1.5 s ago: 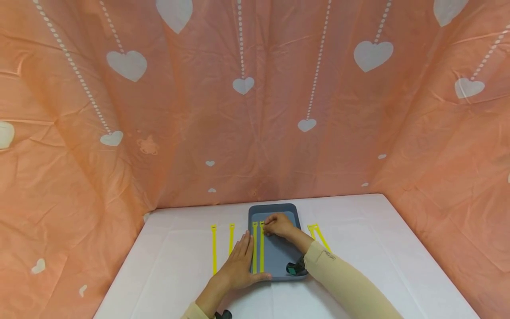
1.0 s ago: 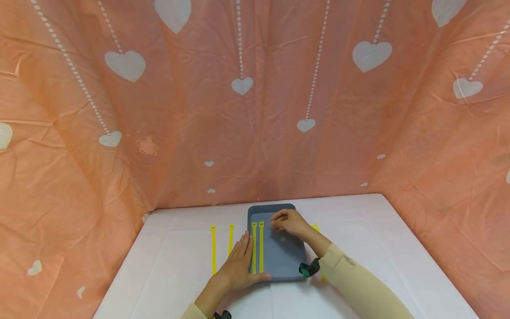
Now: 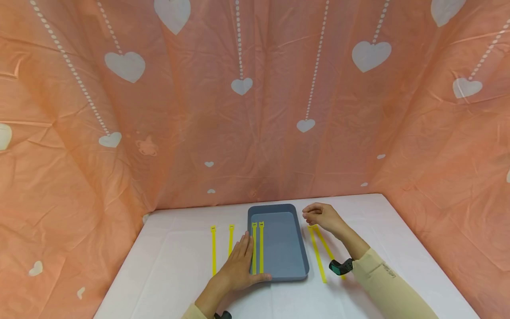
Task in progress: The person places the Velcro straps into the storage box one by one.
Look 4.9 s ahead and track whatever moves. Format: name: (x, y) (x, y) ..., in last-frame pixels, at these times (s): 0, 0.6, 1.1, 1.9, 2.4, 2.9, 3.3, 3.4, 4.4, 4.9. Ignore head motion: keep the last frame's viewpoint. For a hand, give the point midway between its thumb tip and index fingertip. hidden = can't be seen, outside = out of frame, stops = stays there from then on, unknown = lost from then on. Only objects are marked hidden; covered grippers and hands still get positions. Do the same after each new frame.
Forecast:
right hand: (300, 215) (312, 221) (316, 226) (314, 229) (314, 229) (315, 230) (315, 230) (315, 230) (317, 228) (318, 227)

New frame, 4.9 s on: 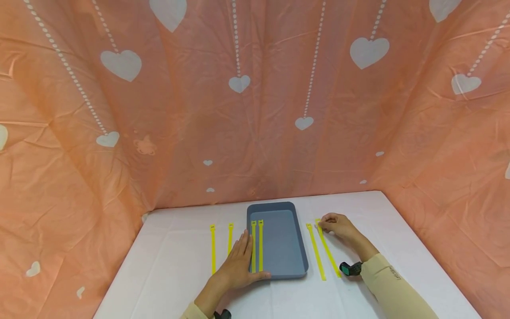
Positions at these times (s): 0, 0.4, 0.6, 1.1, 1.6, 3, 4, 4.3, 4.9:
yellow Velcro strap: (328, 248) (326, 247) (326, 246) (328, 238) (323, 229) (290, 229) (274, 240) (272, 242) (271, 244)
right hand: (317, 225) (317, 222) (316, 220) (319, 211) (316, 204) (289, 206) (272, 214) (270, 216) (267, 220)

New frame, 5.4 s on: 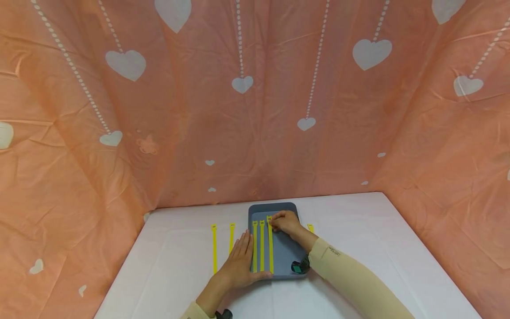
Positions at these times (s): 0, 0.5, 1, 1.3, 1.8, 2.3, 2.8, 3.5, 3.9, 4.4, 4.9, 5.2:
right hand: (267, 222) (267, 223) (267, 224) (267, 225) (267, 226) (268, 225) (272, 221) (287, 214) (296, 214) (304, 218) (310, 222) (311, 224)

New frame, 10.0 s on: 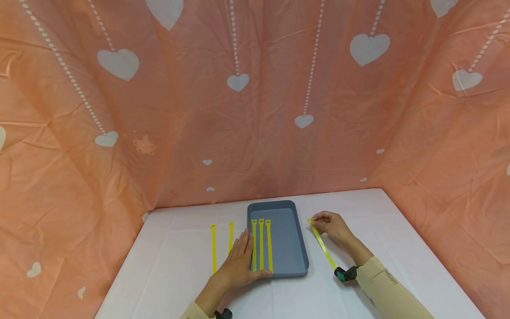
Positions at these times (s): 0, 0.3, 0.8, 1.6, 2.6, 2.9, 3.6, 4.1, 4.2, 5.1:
yellow Velcro strap: (324, 246) (322, 244) (318, 237) (312, 230) (294, 230) (288, 234) (282, 239) (281, 242) stops
right hand: (308, 223) (309, 217) (307, 210) (304, 205) (289, 204) (284, 208) (278, 214) (277, 217) stops

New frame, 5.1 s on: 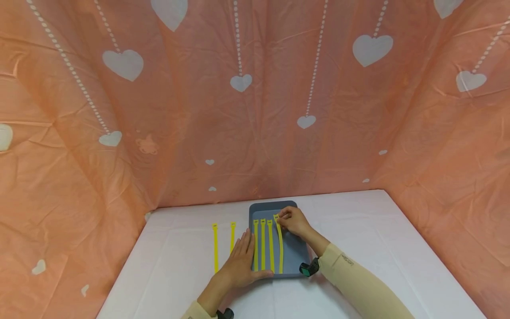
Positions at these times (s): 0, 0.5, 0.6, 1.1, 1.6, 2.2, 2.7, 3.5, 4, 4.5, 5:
right hand: (275, 219) (273, 222) (274, 223) (275, 224) (275, 225) (276, 224) (276, 224) (276, 221) (283, 225) (288, 236) (288, 243)

